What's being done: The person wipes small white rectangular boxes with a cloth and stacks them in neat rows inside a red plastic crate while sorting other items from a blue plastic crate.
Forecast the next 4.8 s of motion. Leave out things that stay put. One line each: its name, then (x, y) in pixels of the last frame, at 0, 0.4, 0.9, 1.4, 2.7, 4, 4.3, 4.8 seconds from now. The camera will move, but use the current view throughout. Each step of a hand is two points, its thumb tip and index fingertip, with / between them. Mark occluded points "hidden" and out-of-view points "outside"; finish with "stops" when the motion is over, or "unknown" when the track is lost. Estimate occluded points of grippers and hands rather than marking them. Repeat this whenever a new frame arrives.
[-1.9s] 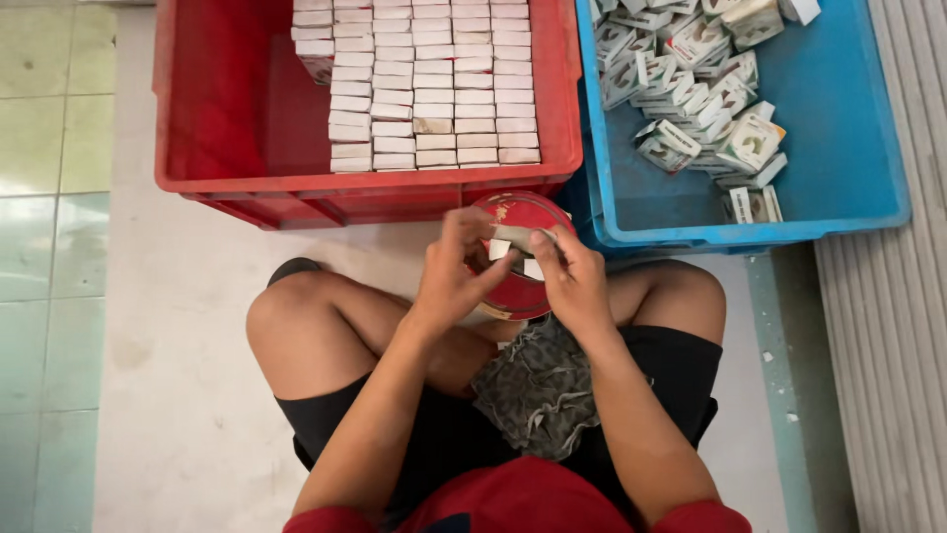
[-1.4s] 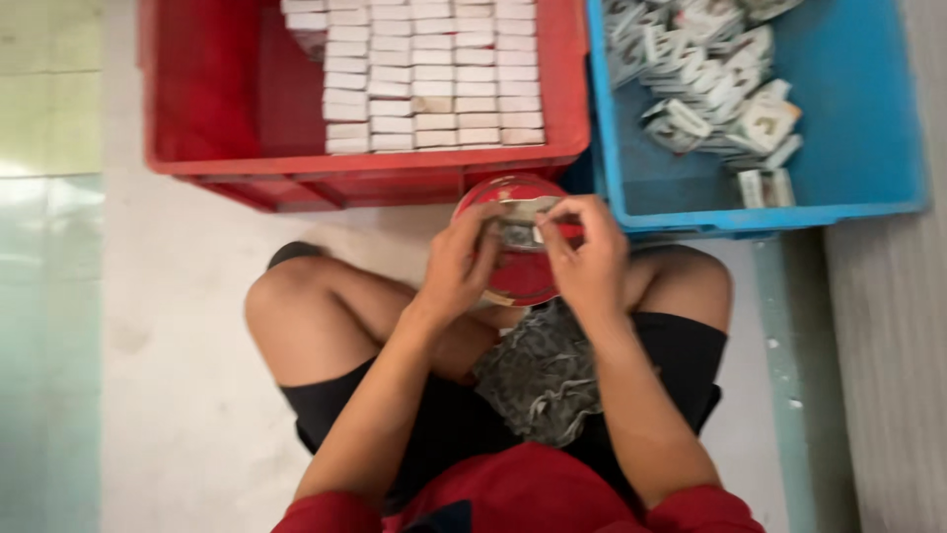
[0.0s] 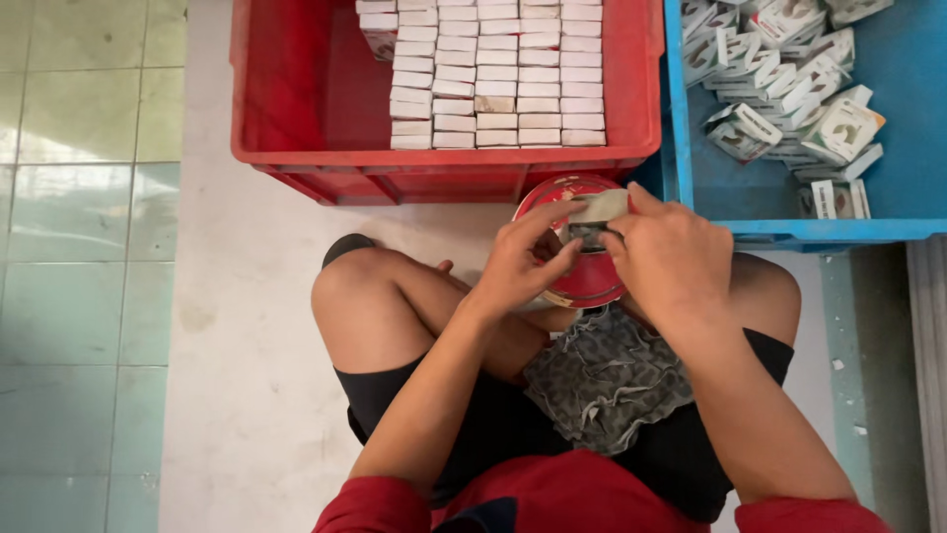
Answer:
small white printed box: (590, 230) (589, 229) (597, 233) (612, 240) (609, 233) (609, 227) (614, 227) (609, 234)
clear bag of small white parts: (589, 235) (586, 234) (594, 219) (618, 202) (619, 214) (610, 235) (615, 234) hidden
left hand: (578, 242)/(583, 205) (583, 246)/(590, 204) (595, 249)/(600, 194) (595, 253)/(599, 200) (597, 248)/(600, 195) (593, 234)/(589, 214) (594, 232)/(592, 201) (585, 236)/(595, 229)
right hand: (612, 242)/(614, 232) (616, 237)/(611, 232) (603, 230)/(612, 218) (642, 170)/(637, 172) (636, 204)/(638, 200) (629, 241)/(637, 219) (632, 244)/(649, 206) (634, 232)/(625, 223)

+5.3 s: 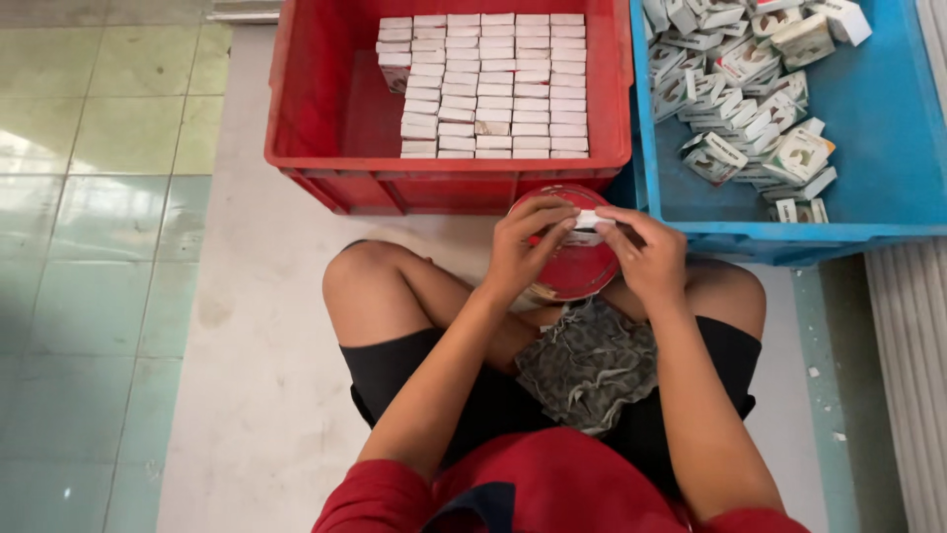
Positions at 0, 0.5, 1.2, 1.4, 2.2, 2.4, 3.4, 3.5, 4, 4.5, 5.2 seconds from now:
small white printed box: (589, 227) (582, 230) (589, 222) (588, 222) (586, 219) (580, 218) (575, 219) (574, 223) (573, 229) (573, 231) (568, 223)
left hand: (572, 222)/(578, 213) (573, 224)/(581, 213) (569, 221)/(586, 197) (569, 216)/(574, 199) (566, 223)/(565, 213) (557, 229)/(560, 214) (570, 261)/(555, 181) (569, 264)/(552, 184) (570, 271)/(551, 191) (569, 272)/(554, 188) (561, 264)/(547, 175)
right hand: (594, 223)/(594, 212) (600, 222)/(595, 211) (598, 225)/(598, 204) (601, 221)/(600, 203) (599, 217)/(596, 197) (591, 226)/(592, 201) (577, 238)/(604, 183) (577, 239)/(602, 184) (580, 242)/(596, 188) (579, 241)/(595, 188) (572, 231)/(586, 180)

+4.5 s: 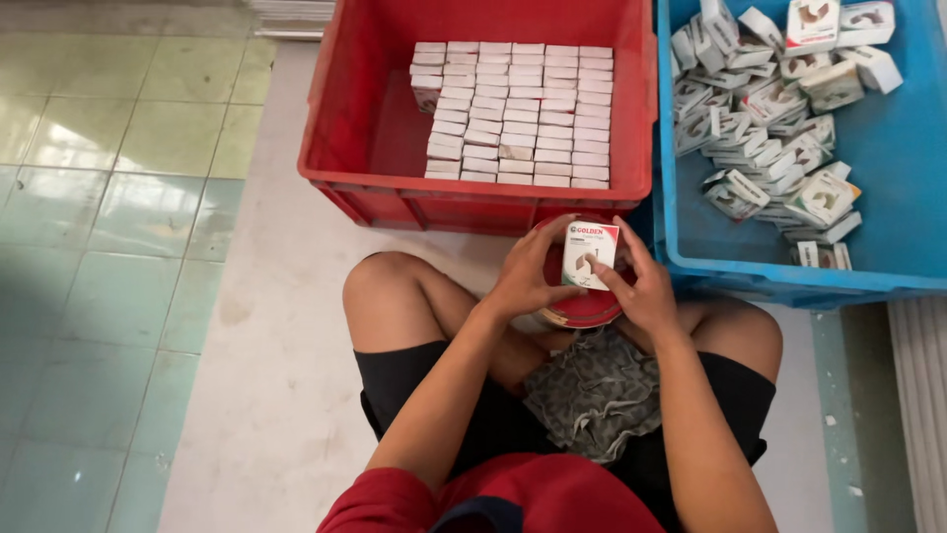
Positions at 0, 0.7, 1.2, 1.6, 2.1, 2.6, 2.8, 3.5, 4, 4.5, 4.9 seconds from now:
small white printed box: (589, 256) (584, 249) (448, 99) (417, 87) (415, 90) (426, 95) stops
left hand: (583, 296)/(573, 213) (575, 289)/(566, 201) (435, 106)/(428, 61) (407, 90)/(403, 73) (418, 107)/(405, 92) (433, 134)/(409, 86) (380, 46)/(357, 17) (611, 303)/(612, 299) (611, 302)/(615, 300) (618, 301)/(640, 298) (744, 209)/(759, 204)
right hand: (594, 267)/(613, 216) (588, 257)/(604, 207) (462, 110)/(472, 71) (423, 93)/(428, 68) (430, 106)/(427, 94) (428, 132)/(432, 120) (458, 159)/(462, 145) (605, 332)/(601, 308) (606, 327)/(604, 309) (603, 326)/(605, 304) (723, 243)/(729, 218)

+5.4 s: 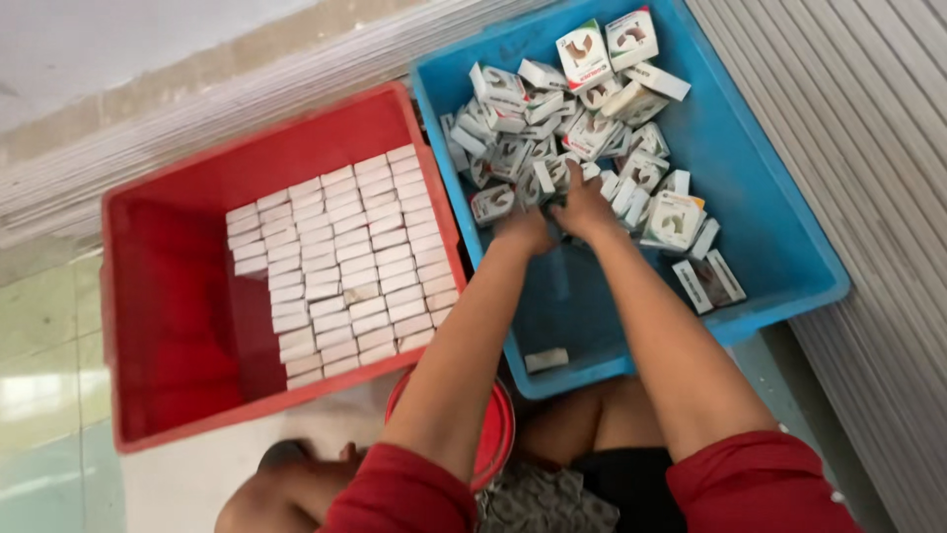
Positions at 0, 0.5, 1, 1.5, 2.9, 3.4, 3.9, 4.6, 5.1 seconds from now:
small white printed box: hidden (546, 175) (537, 180) (532, 349) (452, 432) (449, 425) (451, 429) (448, 423) (453, 416)
gray patterned cloth: (540, 503) (540, 503) (540, 503) (540, 503) (552, 485) (552, 489) (558, 505) (520, 443) (513, 453)
left hand: (554, 237)/(534, 215) (559, 214)/(534, 186) (552, 224)/(543, 191) (469, 427)/(442, 372) (474, 472)/(434, 388) (472, 465)/(427, 394) (469, 469)/(426, 400) (463, 465)/(426, 392) (464, 456)/(424, 388)
right hand: (552, 207)/(570, 164) (560, 189)/(554, 169) (546, 189)/(553, 171) (551, 335)/(545, 304) (475, 490)/(506, 446) (493, 499)/(505, 451) (525, 492)/(511, 447) (459, 414)/(461, 398) (483, 479)/(450, 439)

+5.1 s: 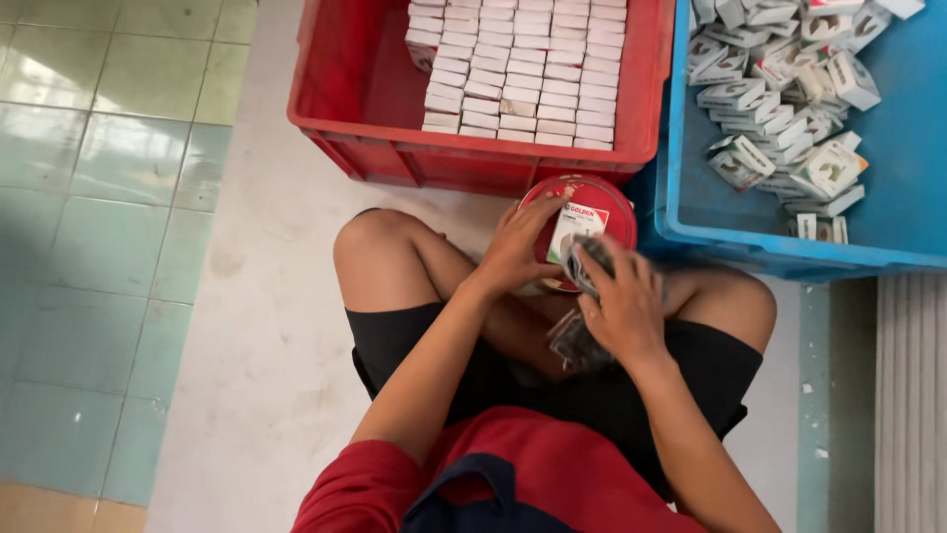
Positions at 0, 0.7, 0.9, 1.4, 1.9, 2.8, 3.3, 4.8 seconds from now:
gray patterned cloth: (592, 303) (609, 291) (604, 309) (607, 305) (634, 273) (634, 325) (621, 251) (639, 264)
right hand: (589, 291)/(579, 246) (581, 271)/(564, 233) (582, 278)/(562, 243) (568, 278)/(555, 244) (601, 236)/(593, 205) (622, 297)/(598, 255) (582, 236)/(568, 200) (590, 245)/(586, 210)

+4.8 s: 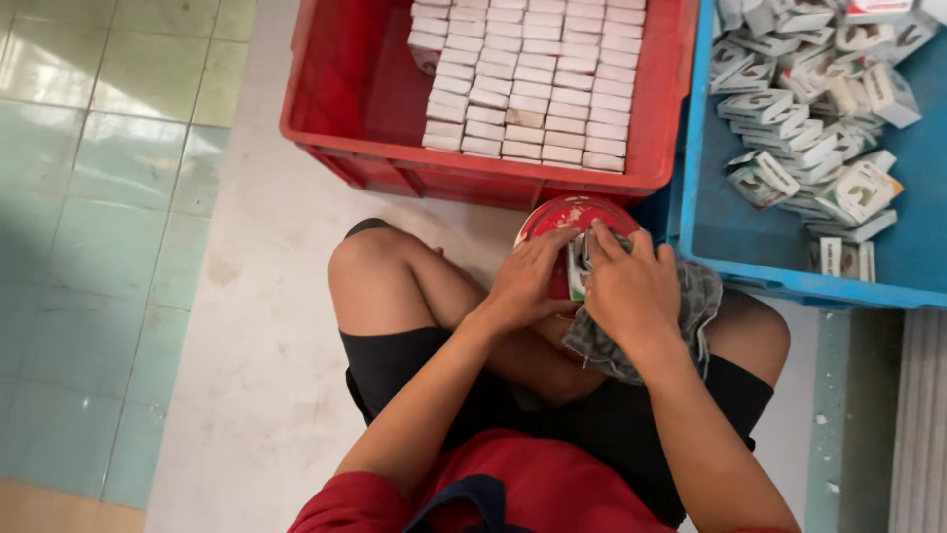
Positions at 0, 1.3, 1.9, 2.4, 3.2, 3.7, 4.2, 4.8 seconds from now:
small white printed box: (583, 266) (605, 255) (579, 256) (585, 260) (586, 254) (601, 263) (602, 273) (593, 272)
gray patterned cloth: (644, 315) (594, 347) (645, 341) (635, 319) (665, 368) (610, 324) (648, 357) (617, 386)
left hand: (573, 311)/(578, 233) (565, 290)/(580, 233) (591, 301)/(568, 224) (584, 307)/(574, 219) (581, 268)/(572, 233) (589, 278)/(590, 255) (578, 285)/(599, 260) (565, 270)/(568, 253)
right hand: (594, 276)/(592, 239) (573, 323)/(558, 288) (649, 311)/(627, 263) (612, 279)/(583, 237) (676, 322)/(659, 271) (596, 298)/(595, 246) (659, 305)/(657, 256) (619, 321)/(611, 279)

